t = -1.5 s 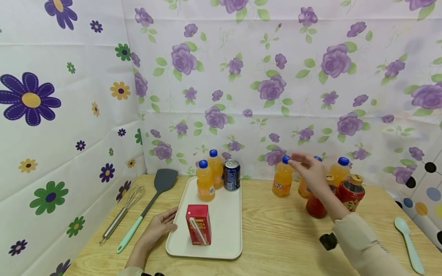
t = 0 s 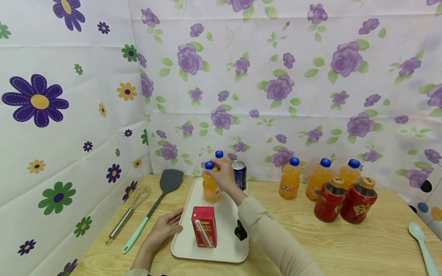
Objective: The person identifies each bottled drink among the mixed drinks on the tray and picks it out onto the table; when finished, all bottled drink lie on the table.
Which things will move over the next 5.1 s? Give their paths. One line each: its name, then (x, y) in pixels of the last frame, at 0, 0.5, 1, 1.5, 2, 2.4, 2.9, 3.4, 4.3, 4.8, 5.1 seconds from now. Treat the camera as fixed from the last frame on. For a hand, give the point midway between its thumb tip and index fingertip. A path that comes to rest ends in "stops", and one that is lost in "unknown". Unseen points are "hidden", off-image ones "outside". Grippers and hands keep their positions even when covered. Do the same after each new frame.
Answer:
orange soda bottle with blue cap: (211, 184) (216, 190) (226, 183) (258, 190) (283, 194) (294, 197) (299, 200) stops
right hand: (205, 164) (210, 169) (224, 162) (252, 168) (279, 172) (290, 175) (296, 177) (297, 177) (278, 153) (241, 154) (229, 156)

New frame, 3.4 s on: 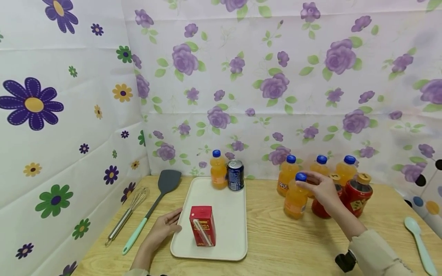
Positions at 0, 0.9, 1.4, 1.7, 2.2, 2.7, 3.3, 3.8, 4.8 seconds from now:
orange soda bottle with blue cap: (218, 171) (218, 171) (218, 171) (218, 171) (217, 171) (217, 171) (214, 176) (221, 184) (258, 205)
right hand: (294, 175) (275, 151) (238, 153) (226, 155) (215, 153) (212, 154) (209, 158) (217, 163) (253, 182)

